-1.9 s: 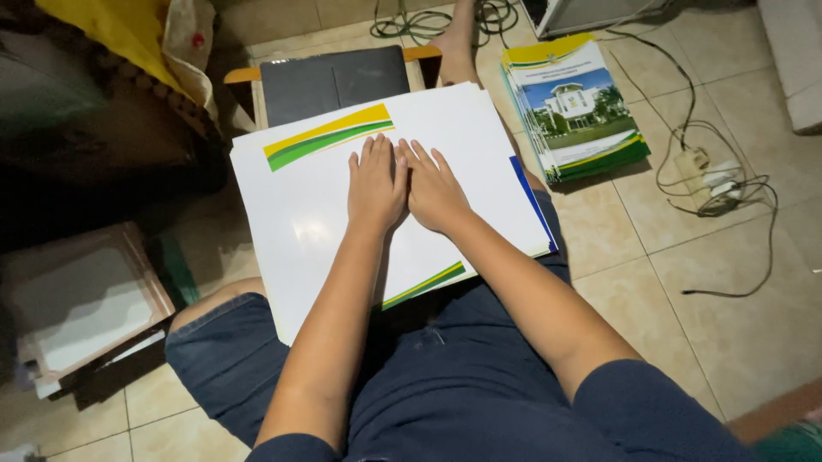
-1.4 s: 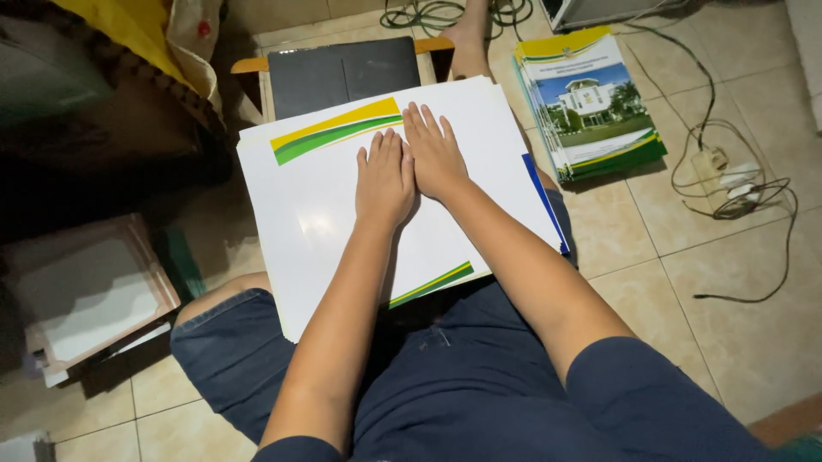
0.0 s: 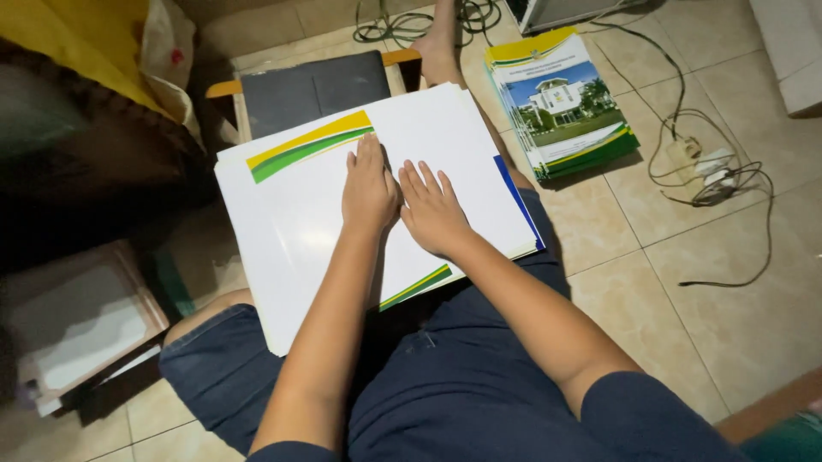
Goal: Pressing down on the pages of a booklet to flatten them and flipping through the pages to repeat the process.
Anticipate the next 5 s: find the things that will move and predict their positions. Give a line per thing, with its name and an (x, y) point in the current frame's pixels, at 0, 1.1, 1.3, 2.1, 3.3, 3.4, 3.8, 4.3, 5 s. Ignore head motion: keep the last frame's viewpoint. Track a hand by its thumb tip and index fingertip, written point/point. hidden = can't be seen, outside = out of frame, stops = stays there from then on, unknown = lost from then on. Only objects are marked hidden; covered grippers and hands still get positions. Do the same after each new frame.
left hand: (382, 169)/(373, 139) (373, 163)/(362, 136) (371, 162)/(362, 136) (371, 161)/(362, 136) (378, 159)/(367, 133) (374, 158)/(362, 132) (371, 158)/(358, 134) (369, 157)/(358, 135) (386, 153)/(371, 127)
right hand: (401, 205)/(401, 174) (399, 219)/(398, 186) (373, 164)/(365, 136) (376, 161)/(363, 128) (396, 207)/(398, 175) (403, 226)/(403, 191) (374, 153)/(364, 122) (392, 200)/(388, 169) (419, 249)/(420, 213)

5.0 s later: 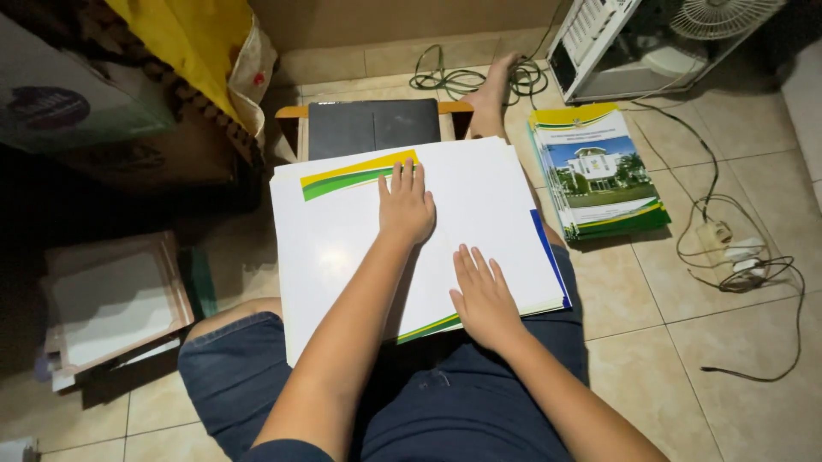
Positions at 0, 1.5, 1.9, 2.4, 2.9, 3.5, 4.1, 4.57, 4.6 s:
folded booklet cover with yellow-green bands and building photo: (379, 252) (380, 252) (380, 251) (376, 252) (375, 248) (383, 250) (387, 239) (432, 192) (425, 185)
left hand: (430, 194)/(419, 168) (410, 199)/(404, 175) (412, 190)/(401, 173) (423, 188)/(415, 163) (421, 181)/(415, 157) (425, 222)/(423, 193) (411, 214)/(412, 189) (472, 264)/(433, 207) (479, 272)/(435, 212)
right hand: (451, 291)/(456, 256) (429, 228)/(426, 200) (413, 187)/(416, 163) (440, 259)/(445, 228) (439, 262)/(442, 234) (445, 291)/(455, 261) (458, 261)/(448, 264) (493, 261)/(486, 258) (493, 268)/(484, 266)

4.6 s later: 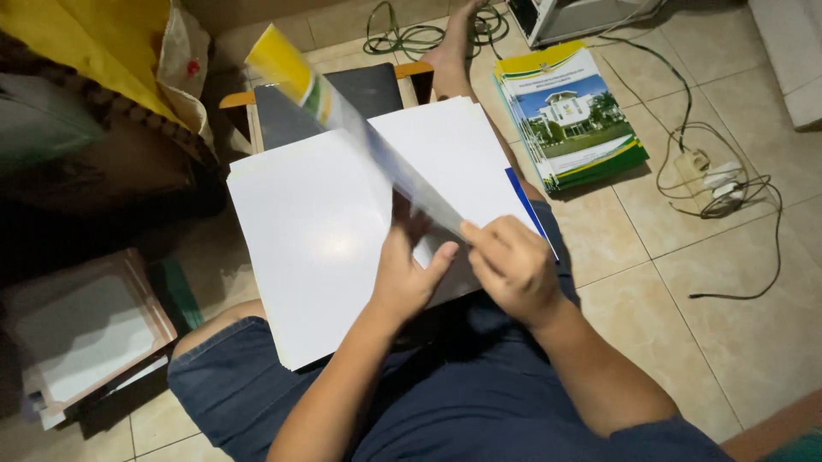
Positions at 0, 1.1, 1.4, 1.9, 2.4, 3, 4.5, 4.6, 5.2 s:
folded booklet cover with yellow-green bands and building photo: (383, 160) (519, 156) (607, 80) (578, 106) stops
white booklet cover sheet with yellow-green bands: (375, 228) (375, 228) (375, 228) (375, 228) (375, 228) (386, 214) (411, 208) (411, 209) (399, 210)
left hand: (460, 243)/(405, 185) (414, 199)/(411, 204) (405, 199)/(406, 201) (405, 204)/(406, 204) (403, 200)/(404, 195) (402, 202)/(405, 199) (396, 198)/(400, 201) (396, 202)/(400, 206) (378, 195)/(376, 196)
right hand: (473, 237)/(463, 236) (575, 214)/(582, 189) (613, 148)/(632, 135) (589, 167)/(602, 162) (535, 195)/(531, 190) (507, 222)/(502, 203) (419, 280)/(419, 242) (418, 281)/(420, 238) (439, 289)/(447, 258)

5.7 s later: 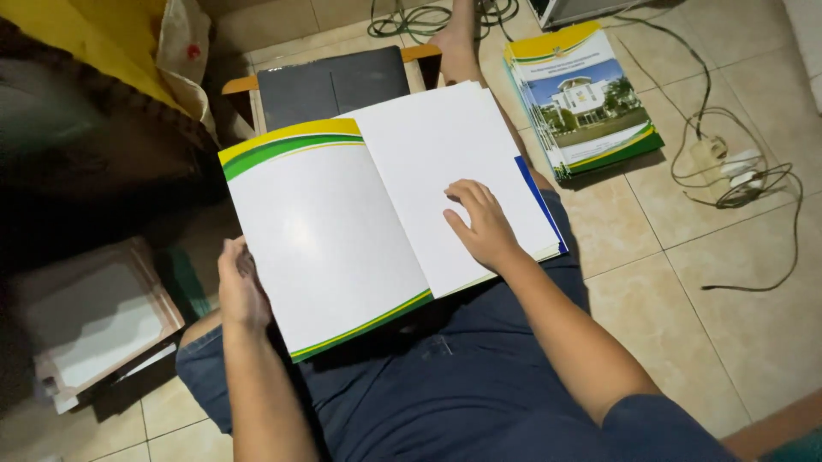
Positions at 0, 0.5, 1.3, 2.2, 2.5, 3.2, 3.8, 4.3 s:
white booklet cover sheet with yellow-green bands: (327, 237) (377, 229) (375, 222) stops
left hand: (234, 246)/(261, 229) (332, 239)/(311, 218) (423, 172)/(413, 146) (419, 162)/(413, 138) (419, 160)/(413, 137) (422, 162)/(414, 140) (405, 170)/(395, 146) (404, 174)/(395, 146)
right hand: (446, 210)/(446, 194) (434, 230)/(433, 195) (434, 235)/(433, 206) (588, 243)/(579, 246) (586, 254)/(578, 260) (573, 271)/(571, 280) (544, 228)/(541, 237) (437, 210)/(424, 185)

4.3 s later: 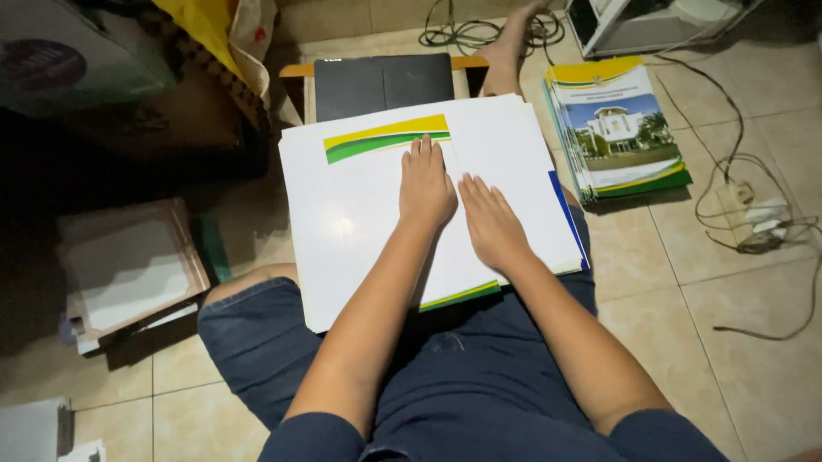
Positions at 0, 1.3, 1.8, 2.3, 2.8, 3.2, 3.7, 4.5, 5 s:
right hand: (470, 210)/(460, 184) (448, 161)/(442, 133) (463, 200)/(463, 171) (451, 162)/(452, 135) (458, 149)/(453, 125) (471, 181)/(461, 157) (462, 159)/(453, 136) (465, 166)/(455, 145) (462, 158)/(452, 137)

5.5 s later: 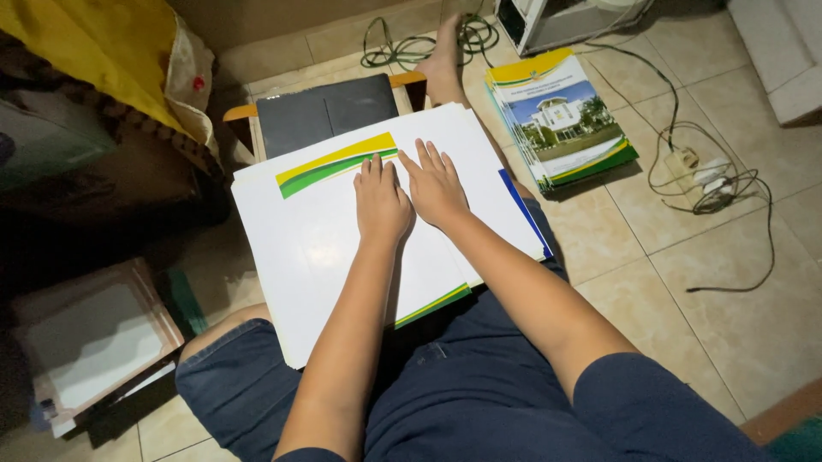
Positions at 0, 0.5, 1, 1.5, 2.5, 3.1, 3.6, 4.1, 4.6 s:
right hand: (414, 174)/(400, 155) (416, 177)/(400, 156) (403, 176)/(388, 151) (395, 168)/(393, 142) (406, 177)/(401, 153) (413, 174)/(402, 154) (409, 171)/(398, 152) (409, 164)/(394, 141) (410, 159)/(393, 137)

